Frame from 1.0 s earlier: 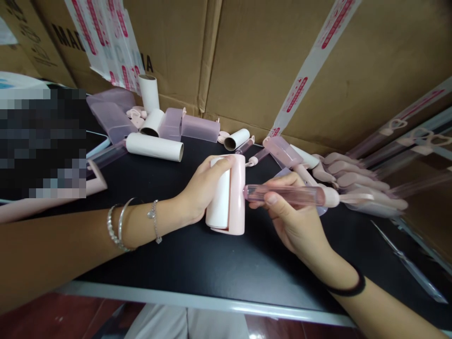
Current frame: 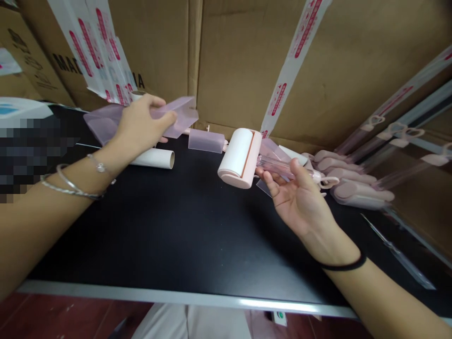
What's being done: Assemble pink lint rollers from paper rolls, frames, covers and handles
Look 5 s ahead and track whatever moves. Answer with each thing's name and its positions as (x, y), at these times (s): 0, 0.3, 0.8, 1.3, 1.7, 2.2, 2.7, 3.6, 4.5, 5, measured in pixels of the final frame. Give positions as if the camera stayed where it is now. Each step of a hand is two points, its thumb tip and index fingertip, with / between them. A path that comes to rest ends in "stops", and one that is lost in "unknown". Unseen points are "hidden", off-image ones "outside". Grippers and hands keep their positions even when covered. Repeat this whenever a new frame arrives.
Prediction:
pink roller head with white roll: (240, 158) (254, 151) (262, 146) (261, 158) (261, 160) (255, 173) (257, 172) (285, 164) (268, 177) (270, 173)
clear pink handle with heart loop: (293, 172) (301, 170) (323, 162) (322, 164) (320, 162) (305, 170) (323, 166) (358, 163) (330, 169) (352, 167)
translucent purple cover: (177, 115) (229, 138) (226, 145) (230, 164) (232, 162) (228, 176) (233, 177) (233, 177) (239, 184) (229, 178)
left hand: (181, 116)/(170, 107) (230, 158)/(223, 132) (226, 159)/(227, 148) (233, 183)/(227, 150) (235, 186)/(227, 148) (236, 205)/(232, 166) (241, 209)/(238, 159) (238, 207)/(241, 165) (241, 217)/(246, 169) (238, 211)/(241, 172)
right hand: (293, 155)/(279, 166) (305, 152)/(291, 159) (315, 149)/(309, 155) (315, 155)/(308, 156) (314, 156)/(308, 154) (301, 167)/(294, 163) (319, 158)/(309, 160) (357, 156)/(344, 152) (332, 162)/(318, 163) (342, 162)/(331, 159)

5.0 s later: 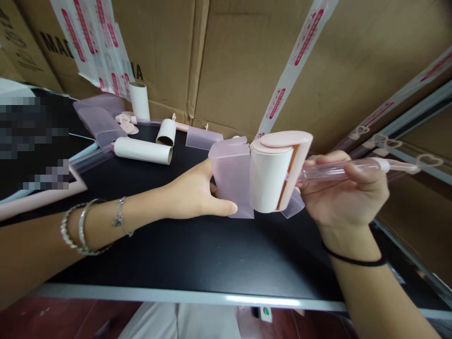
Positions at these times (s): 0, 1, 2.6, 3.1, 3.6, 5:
pink roller head with white roll: (278, 171) (251, 184) (390, 215) (359, 211) stops
clear pink handle with heart loop: hidden hidden (440, 198) (425, 192) (392, 188) (392, 188)
translucent purple cover: (231, 176) (233, 189) (380, 218) (352, 217) stops
translucent purple cover: (203, 139) (203, 139) (203, 139) (203, 139) (203, 139) (196, 151)
left hand: (239, 209)/(241, 172) (232, 215)/(245, 175) (236, 204)/(233, 176) (236, 206)/(236, 182) (239, 197)/(239, 204) (187, 159)/(195, 144)
right hand: (338, 166)/(328, 162) (316, 171)/(303, 170) (416, 206)/(430, 205) (403, 193)/(403, 195) (370, 156)/(360, 171) (225, 135)/(233, 131)

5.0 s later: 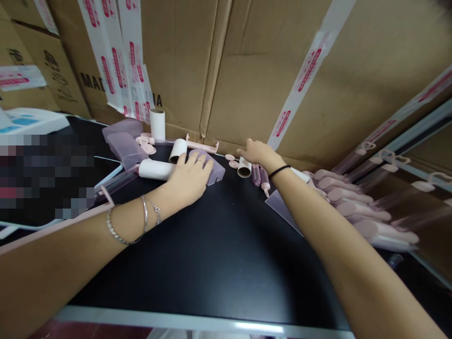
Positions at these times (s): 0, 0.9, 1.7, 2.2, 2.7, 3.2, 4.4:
translucent purple cover: (210, 169) (200, 165) (190, 160) (188, 161) (186, 161) (198, 169) (198, 169)
white paper roll: (244, 167) (229, 144) (211, 147) (236, 146) (244, 176) (259, 198) (246, 212)
pink round end cap: (234, 164) (234, 164) (234, 164) (234, 164) (220, 182) (235, 198) (231, 204)
left hand: (203, 177)/(210, 162) (212, 176)/(211, 169) (198, 175)/(201, 173) (194, 176)/(200, 175) (208, 176)/(208, 174) (241, 205)/(238, 202) (241, 186)/(239, 199)
right hand: (236, 152)/(242, 148) (227, 144)/(232, 131) (207, 149)/(209, 136) (236, 153)/(233, 144) (239, 185)/(233, 179) (255, 209)/(253, 190) (242, 224)/(239, 199)

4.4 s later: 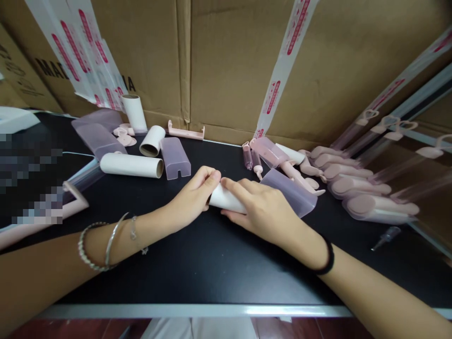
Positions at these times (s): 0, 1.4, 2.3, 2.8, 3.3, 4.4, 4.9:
white paper roll: (227, 198) (221, 167) (202, 173) (211, 178) (222, 187) (217, 174) (217, 175)
pink roller frame: (299, 179) (299, 179) (299, 179) (318, 137) (240, 188) (216, 183) (216, 182)
left hand: (220, 171)/(220, 185) (214, 165)/(226, 166) (227, 177)/(214, 165) (230, 169)/(222, 169) (242, 191)/(235, 169) (227, 163)/(223, 169) (227, 162)/(221, 169)
right hand: (227, 211)/(222, 186) (270, 198)/(275, 183) (298, 175)/(303, 176) (305, 148)/(314, 139) (245, 189)/(239, 192) (216, 202)/(216, 189) (225, 197)/(219, 190)

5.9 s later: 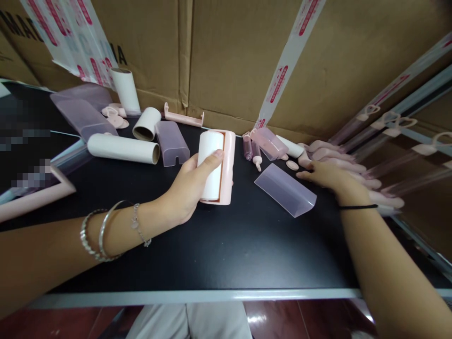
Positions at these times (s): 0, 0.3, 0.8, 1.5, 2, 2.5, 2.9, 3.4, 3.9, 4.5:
translucent purple cover: (172, 143) (172, 143) (172, 143) (172, 143) (172, 143) (172, 143) (172, 143) (172, 143) (188, 140) (217, 157)
white paper roll: (210, 166) (209, 167) (208, 166) (207, 168) (207, 167) (203, 171) (202, 175) (215, 168) (243, 148) (246, 150)
pink roller frame: (227, 168) (227, 169) (225, 169) (225, 170) (228, 165) (224, 170) (223, 175) (237, 165) (261, 152) (266, 150)
clear pink handle with heart loop: (247, 146) (247, 146) (245, 141) (285, 147) (276, 160) (272, 165) (274, 171) (293, 161) (311, 158) (322, 154)
pink oval cap: (303, 175) (298, 174) (237, 178) stops
left hand: (229, 149)/(225, 159) (227, 149)/(224, 160) (225, 149)/(223, 160) (226, 149)/(227, 160) (234, 158)/(222, 153) (232, 163)/(221, 159) (232, 169)/(222, 165) (237, 157)/(232, 152) (200, 157)/(192, 153) (221, 167)/(205, 119)

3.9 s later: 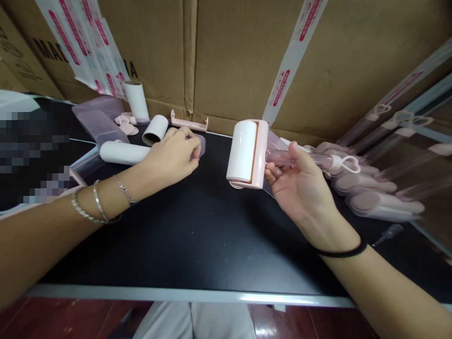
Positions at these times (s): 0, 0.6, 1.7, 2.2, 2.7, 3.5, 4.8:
translucent purple cover: (192, 145) (219, 161) hidden (432, 252) (449, 245) (449, 245) (433, 253)
white paper roll: (242, 152) (243, 153) hidden (439, 251) outside outside (439, 250)
pink roller frame: (260, 155) (263, 153) hidden outside outside outside (450, 245)
clear pink handle with heart loop: (311, 160) (320, 157) hidden outside outside outside outside
clear-handled screwdriver: (388, 234) (388, 234) (388, 234) (388, 234) (388, 234) (388, 234) (250, 206)
small pink roller frame: hidden hidden (323, 162) (323, 162) (323, 162) (318, 159) (233, 142)
left hand: (204, 161)/(196, 157) (222, 170)/(207, 124) (238, 198)/(231, 156) (241, 197)/(235, 166) (241, 202)/(238, 172) (239, 199)/(239, 176) (240, 225)/(246, 220)
right hand: (291, 137)/(283, 149) (291, 142)/(292, 152) unknown

